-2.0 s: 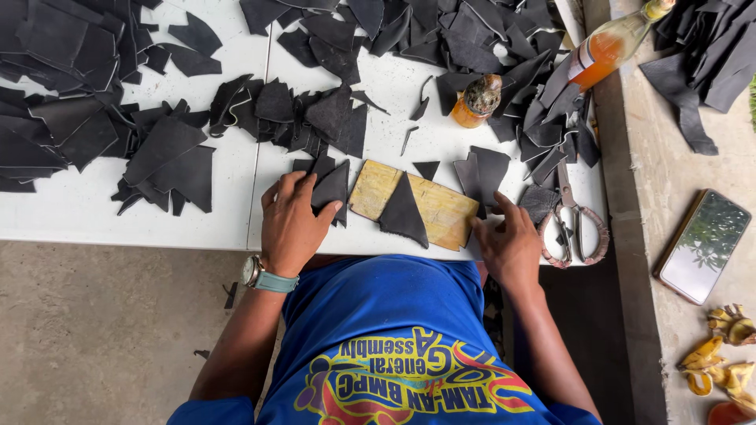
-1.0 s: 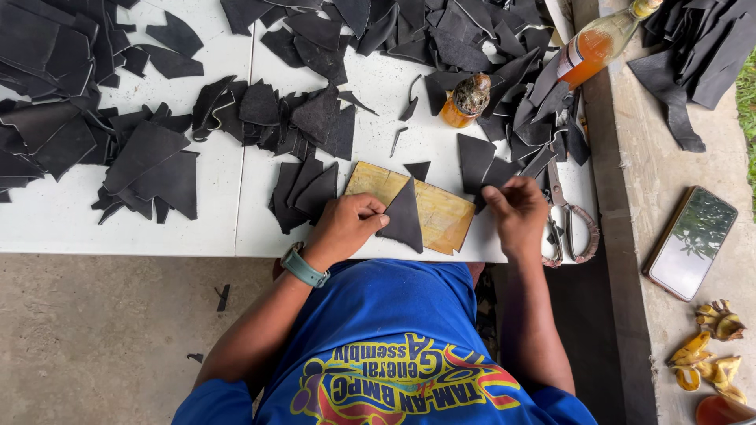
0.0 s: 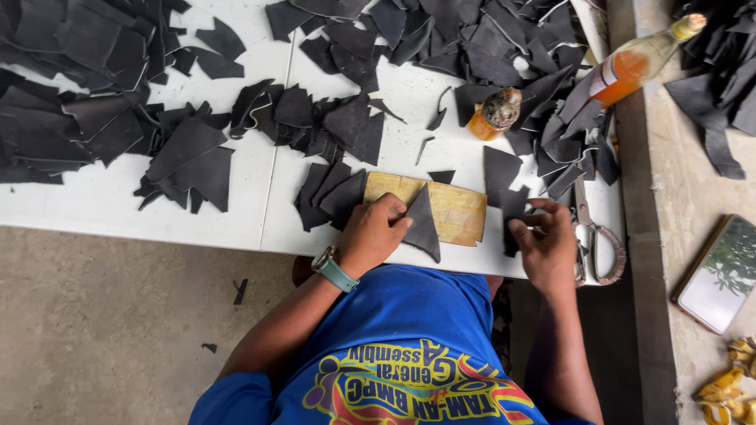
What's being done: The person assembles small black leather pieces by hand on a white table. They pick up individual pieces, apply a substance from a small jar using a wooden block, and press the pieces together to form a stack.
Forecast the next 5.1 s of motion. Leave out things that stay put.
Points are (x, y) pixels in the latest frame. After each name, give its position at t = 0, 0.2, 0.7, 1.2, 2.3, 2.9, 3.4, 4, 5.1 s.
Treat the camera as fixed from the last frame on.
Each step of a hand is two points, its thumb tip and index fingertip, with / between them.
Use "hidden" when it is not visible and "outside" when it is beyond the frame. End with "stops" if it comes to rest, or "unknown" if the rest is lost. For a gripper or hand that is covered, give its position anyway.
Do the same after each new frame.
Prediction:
black leather triangle with curved base: (421, 224) (404, 230) stops
small stack of black leather pieces: (323, 195) (323, 195) (323, 195) (323, 195) (323, 195) (323, 195) (332, 197) (268, 156) (311, 184)
four-sided black leather piece: (500, 171) (500, 171) (500, 171) (500, 171) (500, 171) (456, 149) (483, 174) (434, 160) (495, 166)
left hand: (411, 218)/(402, 208) (389, 199)/(383, 199) (334, 119)/(338, 111) (307, 97)/(304, 92) (316, 140)/(327, 124) (316, 174)/(320, 153) (338, 212)/(316, 177) (255, 158)/(254, 152) (313, 195)/(308, 176)
right hand: (515, 223)/(532, 206) (517, 227)/(541, 206) (496, 216)/(510, 193) (354, 179)/(353, 143) (362, 210)/(329, 179) (439, 169)/(461, 134) (479, 184)/(493, 159) (441, 167)/(452, 139) (351, 204)/(342, 200)

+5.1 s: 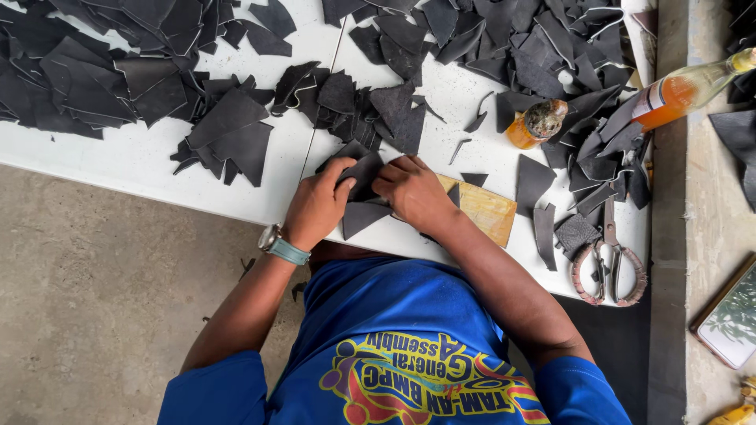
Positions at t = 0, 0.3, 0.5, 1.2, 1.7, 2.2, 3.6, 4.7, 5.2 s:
black leather triangle with curved base: (452, 198) (452, 198) (452, 198) (452, 198) (452, 198) (468, 207) (461, 209) stops
black leather triangle: (363, 216) (478, 148) (495, 176) (660, 193) (529, 198) (486, 205) (471, 196) (464, 200) (459, 195)
left hand: (353, 180)/(350, 162) (359, 180)/(359, 158) (358, 190)/(350, 162) (377, 256)/(383, 235) (383, 220)/(393, 202) (455, 242)/(457, 209) (434, 231)/(441, 210) (445, 244)/(439, 209) (444, 242)/(439, 207)
right hand: (387, 195)/(379, 190) (468, 159)/(468, 149) (495, 188)/(506, 163) (657, 206)/(680, 189) (546, 209)/(550, 192) (504, 203)/(506, 195) (462, 247)/(468, 218) (481, 210)/(491, 186) (471, 207)/(480, 181)

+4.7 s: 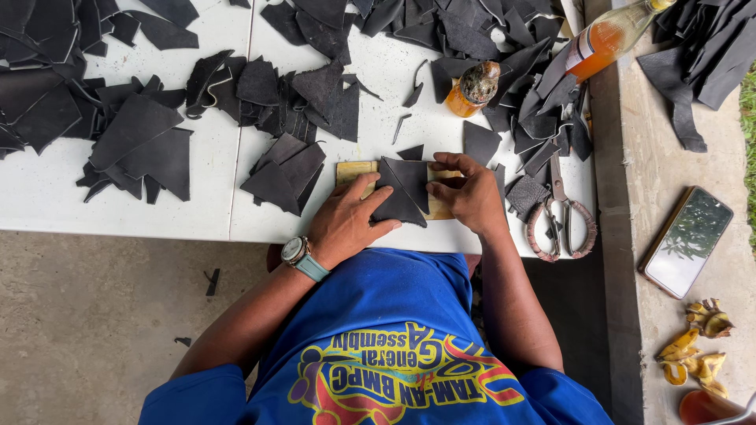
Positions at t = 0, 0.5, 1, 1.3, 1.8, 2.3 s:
black leather triangle: (411, 178) (405, 174) (437, 165) (437, 159) (428, 161) (406, 175)
right hand: (430, 186)/(437, 159) (419, 185)/(425, 155) (448, 171)/(451, 150) (448, 168)/(452, 147) (440, 168)/(446, 147) (422, 171)/(425, 157)

